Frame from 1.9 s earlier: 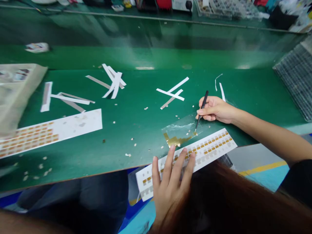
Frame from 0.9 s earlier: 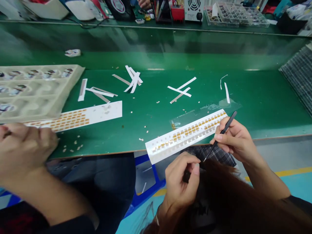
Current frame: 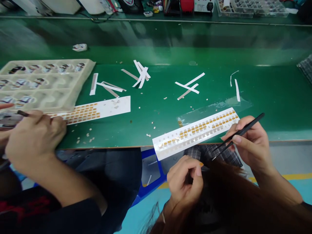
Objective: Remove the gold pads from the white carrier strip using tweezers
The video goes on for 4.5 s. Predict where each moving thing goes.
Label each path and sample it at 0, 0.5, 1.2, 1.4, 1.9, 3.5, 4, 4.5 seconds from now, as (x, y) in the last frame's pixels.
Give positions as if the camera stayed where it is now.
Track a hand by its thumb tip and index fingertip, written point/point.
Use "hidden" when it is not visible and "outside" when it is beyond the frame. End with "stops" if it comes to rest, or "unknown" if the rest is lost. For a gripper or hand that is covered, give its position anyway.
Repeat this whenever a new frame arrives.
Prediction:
black tweezers: (238, 136) (225, 140) (233, 114) (239, 110) (251, 107) (210, 120) stops
white carrier strip with gold pads: (197, 133) (197, 133) (193, 133) (194, 131) (209, 123) hidden (218, 119) (218, 119)
left hand: (198, 168)/(203, 171) (199, 167)/(203, 169) (210, 148)/(211, 137) (212, 147)/(213, 135) (196, 152)/(189, 141) unknown
right hand: (231, 139)/(238, 131) (221, 141)/(227, 135) (226, 114)/(235, 109) (233, 109)/(243, 105) (245, 105)/(253, 103) (200, 125)/(208, 121) stops

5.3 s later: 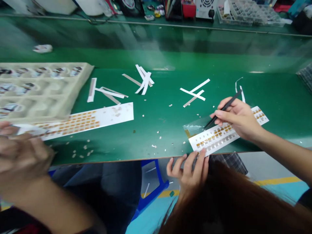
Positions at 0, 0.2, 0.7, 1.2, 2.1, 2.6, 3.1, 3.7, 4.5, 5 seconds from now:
black tweezers: (222, 110) (219, 104) (240, 107) (231, 111) (230, 111) (231, 110) (235, 124) (236, 127) (235, 127) (239, 112)
white carrier strip with gold pads: (229, 132) (227, 131) (239, 136) (242, 133) (240, 133) (240, 133) (239, 130) stops
thin white paper scrap: (243, 94) (244, 95) (259, 101) stops
left hand: (204, 156)/(204, 152) (203, 158)/(202, 152) (216, 156)/(216, 146) (222, 153)/(218, 148) (224, 151)/(216, 147) (224, 151)/(216, 148) (216, 155)/(216, 151) (211, 153)/(215, 152) (211, 153)/(212, 152) (213, 152)/(212, 148)
right hand: (214, 114)/(220, 109) (211, 111)/(215, 107) (235, 107)/(237, 106) (223, 111)/(229, 109) (222, 111)/(227, 109) (223, 109)/(229, 108) (228, 126)/(233, 125) (227, 130)/(234, 129) (226, 130)/(233, 129) (229, 115)/(235, 113)

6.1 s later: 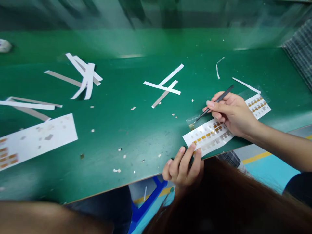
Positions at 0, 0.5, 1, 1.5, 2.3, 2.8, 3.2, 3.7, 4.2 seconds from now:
black tweezers: (214, 105) (226, 121) (226, 123) (226, 122) (217, 107) (215, 107) (215, 106) (241, 118) (233, 124)
right hand: (206, 103)/(215, 101) (217, 128)/(224, 123) (215, 132)/(223, 126) (215, 130)/(223, 125) (205, 111)/(213, 106) (203, 111)/(211, 107) (203, 108)/(212, 106) (228, 123)/(237, 118) (222, 131)/(229, 127)

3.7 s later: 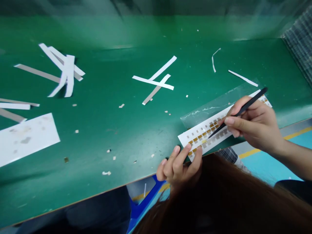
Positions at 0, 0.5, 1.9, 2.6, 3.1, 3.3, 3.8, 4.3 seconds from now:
black tweezers: (238, 114) (229, 121) (228, 119) (229, 118) (224, 101) (213, 104) stops
left hand: (195, 151)/(198, 151) (195, 151)/(199, 151) (194, 151)/(198, 151) (197, 150)/(200, 148) (201, 153)/(202, 153) (206, 156)/(202, 154) (202, 154)/(201, 154) (197, 153)/(201, 154)
right hand: (224, 120)/(233, 114) (217, 129)/(226, 124) (216, 128)/(226, 122) (216, 127)/(226, 120) (213, 108)/(221, 102) (201, 110)/(209, 104) (197, 112)/(207, 105) (198, 110)/(208, 105)

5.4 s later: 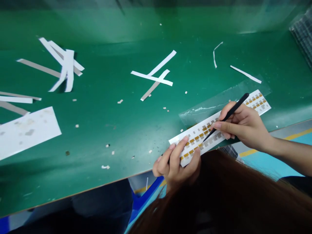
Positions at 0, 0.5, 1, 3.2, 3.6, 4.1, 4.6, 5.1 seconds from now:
black tweezers: (226, 118) (228, 121) (229, 120) (234, 120) (234, 120) (235, 120) (234, 121) (218, 101)
white carrier strip with gold pads: (221, 127) (221, 127) (221, 127) (221, 130) (221, 129) (221, 129) (222, 129) (215, 131)
left hand: (194, 151)/(197, 152) (195, 153)/(196, 152) (196, 153)/(196, 153) (192, 155)/(198, 150) (194, 153)/(197, 150) (195, 154)/(197, 150) (200, 150)/(192, 144) (194, 159)/(198, 154)
right hand: (214, 128)/(224, 120) (215, 130)/(226, 124) (215, 129)/(225, 124) (221, 128)/(232, 123) (220, 129)/(231, 124) (221, 130)/(230, 124) (221, 128)/(231, 121) (205, 106)/(215, 100)

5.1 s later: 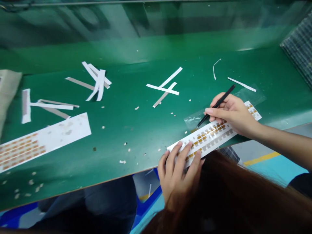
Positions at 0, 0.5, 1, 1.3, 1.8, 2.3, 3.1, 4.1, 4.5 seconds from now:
black tweezers: (215, 107) (214, 107) (215, 107) (214, 107) (215, 107) (218, 104) (224, 124) stops
left hand: (197, 159)/(199, 154) (195, 158)/(199, 154) (201, 156)/(199, 156) (201, 155)/(200, 155) (199, 155)/(200, 155) (199, 157)/(200, 154) (198, 155)/(205, 146) (197, 157)/(203, 150) (196, 158)/(200, 151)
right hand: (205, 111)/(214, 106) (203, 111)/(211, 107) (203, 113)/(211, 109) (203, 112)/(211, 107) (202, 114)/(211, 107) (209, 104)/(219, 102) (214, 135)/(222, 127) (214, 137)/(222, 127) (214, 132)/(223, 124)

